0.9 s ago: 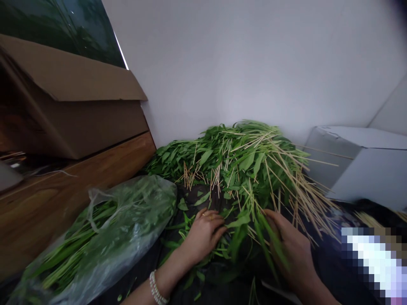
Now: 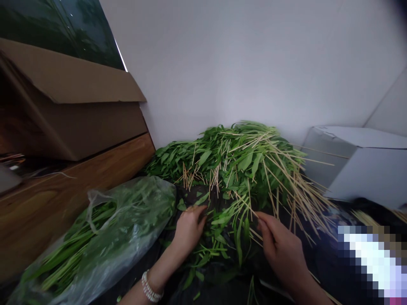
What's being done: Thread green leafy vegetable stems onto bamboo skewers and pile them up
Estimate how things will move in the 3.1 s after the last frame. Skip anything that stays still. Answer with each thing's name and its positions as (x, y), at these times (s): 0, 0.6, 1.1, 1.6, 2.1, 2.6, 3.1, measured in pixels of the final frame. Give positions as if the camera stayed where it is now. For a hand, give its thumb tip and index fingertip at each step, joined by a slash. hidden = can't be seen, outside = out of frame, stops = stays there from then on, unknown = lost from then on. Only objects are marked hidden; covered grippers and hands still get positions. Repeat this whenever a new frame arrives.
bamboo skewer with leafy greens: (242, 212) (227, 226) (226, 227) (225, 225) (225, 226) stops
left hand: (204, 216)/(209, 208) (215, 211)/(215, 212) (214, 211)/(214, 209) (213, 211)/(213, 208) (213, 211)/(213, 209) (215, 213)/(214, 212) (216, 214)/(215, 215)
right hand: (261, 225)/(254, 216) (250, 234)/(237, 226) (250, 235)/(236, 226) (251, 236)/(236, 227) (251, 236)/(236, 227) (249, 237)/(236, 227) (248, 239)/(235, 228)

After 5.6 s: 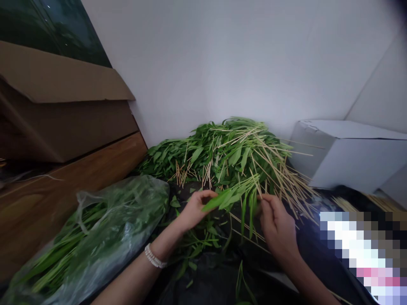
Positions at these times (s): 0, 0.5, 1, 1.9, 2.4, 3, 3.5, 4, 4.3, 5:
bamboo skewer with leafy greens: (248, 191) (233, 203) (218, 218) (218, 220) (218, 221) (216, 221) (216, 222) (216, 220) (241, 202) (243, 201)
left hand: (221, 206)/(219, 203) (203, 199)/(201, 196) (200, 196)/(200, 197) (207, 204)/(206, 195) (209, 207)/(206, 196) (208, 205)/(206, 204) (209, 208)/(208, 207) (207, 205)/(210, 205) (198, 196)/(199, 201) (210, 228)/(211, 226)
right hand: (262, 202)/(256, 200) (252, 209)/(245, 206) (238, 221)/(229, 220) (238, 222)/(229, 219) (239, 224)/(228, 220) (238, 224)/(227, 221) (241, 227)/(228, 220) (241, 223)/(230, 217) (255, 208)/(250, 207) (255, 207)/(250, 208)

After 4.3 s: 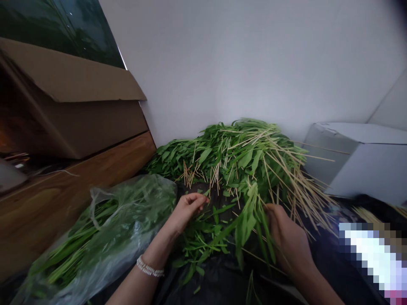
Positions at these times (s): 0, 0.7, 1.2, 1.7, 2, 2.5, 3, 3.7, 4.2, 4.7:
bamboo skewer with leafy greens: (254, 206) (256, 205) (228, 222) (226, 223) (226, 224) (226, 224) (225, 225) stops
leafy green stem: hidden (220, 229) (210, 210) (212, 211) (212, 212) (210, 210) (213, 212) stops
left hand: (208, 198)/(209, 202) (221, 231)/(220, 230) (216, 204)/(217, 202) (218, 205)/(219, 203) (218, 206)/(219, 204) (216, 204)/(216, 202) (219, 206)/(219, 204) (217, 207)/(218, 205) (215, 203)/(217, 202) (218, 206)/(218, 209)
right hand: (269, 213)/(262, 212) (269, 213)/(263, 213) (251, 227)/(241, 226) (250, 229)/(239, 226) (250, 230)/(238, 226) (249, 230)/(237, 224) (247, 230)/(237, 229) (245, 232)/(236, 234) stops

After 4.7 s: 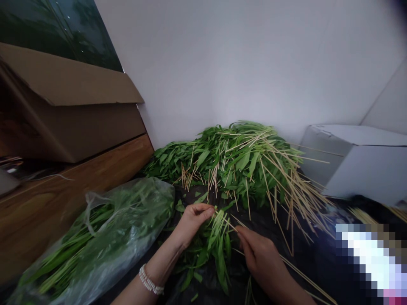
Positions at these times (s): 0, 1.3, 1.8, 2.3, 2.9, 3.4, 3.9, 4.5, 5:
bamboo skewer with leafy greens: (221, 230) (251, 200) (223, 228) (222, 229) (222, 230) (220, 231) (216, 222) (243, 182) (245, 180)
leafy green stem: hidden (214, 232) (204, 215) (208, 218) (210, 221) (211, 222) hidden hidden hidden
leafy green stem: (249, 292) (249, 292) (249, 292) (249, 292) (249, 292) (249, 292) (249, 292) (249, 285) (240, 279)
left hand: (216, 209)/(216, 212) (224, 244)/(223, 241) (211, 204)/(212, 203) (215, 207)/(216, 207) (217, 211)/(219, 213) (219, 212)/(218, 217) (221, 218)/(220, 209) outside/(246, 285) (247, 264)/(246, 262)
right hand: (241, 237)/(232, 235) (268, 215)/(262, 215) (243, 232)/(240, 241) (242, 234)/(238, 241) (243, 235)/(236, 241) (243, 236)/(237, 243) (243, 231)/(237, 232) (267, 216)/(261, 212) (268, 216)/(262, 212)

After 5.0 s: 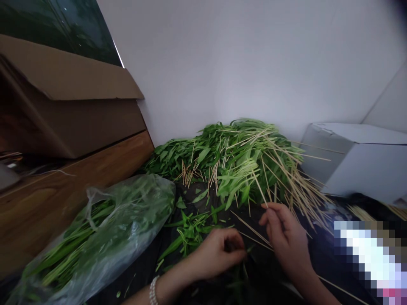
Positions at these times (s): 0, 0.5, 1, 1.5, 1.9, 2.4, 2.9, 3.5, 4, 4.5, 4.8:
bamboo skewer with leafy greens: (245, 177) (223, 200) (206, 228) (213, 211) (213, 211) (212, 214) (211, 214) (211, 215) (230, 185) (239, 179) (236, 178)
leafy green stem: (240, 273) (198, 199) (184, 197) (197, 205) (198, 205) (200, 206) (199, 205) (201, 208) hidden hidden hidden
left hand: (247, 259)/(245, 257) (202, 196)/(202, 194) (186, 187)/(186, 185) (203, 195)/(203, 194) (203, 196)/(203, 194) (203, 198)/(207, 197) (204, 196)/(205, 196) (207, 200)/(206, 203) (200, 190)/(201, 187) (254, 246)/(259, 239) (272, 274)/(269, 263)
right hand: (268, 212)/(263, 208) (254, 220)/(249, 225) (240, 235)/(241, 250) (244, 225)/(239, 232) (244, 227)/(239, 234) (243, 226)/(238, 233) (240, 228)/(237, 237) (240, 230)/(237, 238) (252, 215)/(245, 218) (256, 214)/(251, 220) (255, 215)/(248, 222)

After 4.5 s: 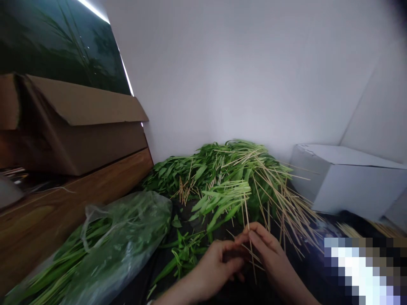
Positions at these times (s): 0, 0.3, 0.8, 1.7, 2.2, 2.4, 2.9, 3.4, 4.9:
bamboo skewer with leafy greens: (234, 197) (230, 195) (218, 143) (255, 144) (252, 147) stops
left hand: (248, 265)/(253, 258) (265, 294)/(263, 284) (229, 214)/(230, 211) (242, 157)/(244, 159) (240, 164)/(243, 161) (227, 191)/(230, 188) (199, 211)/(201, 210) (199, 219)/(196, 229) (122, 212)/(126, 208)
right hand: (249, 231)/(244, 237) (247, 232)/(241, 239) (247, 230)/(240, 230) (239, 238)/(232, 238) (238, 237)/(233, 238) (245, 231)/(241, 234) (253, 254)/(253, 258) (250, 247)/(250, 255) (253, 262)/(237, 259)

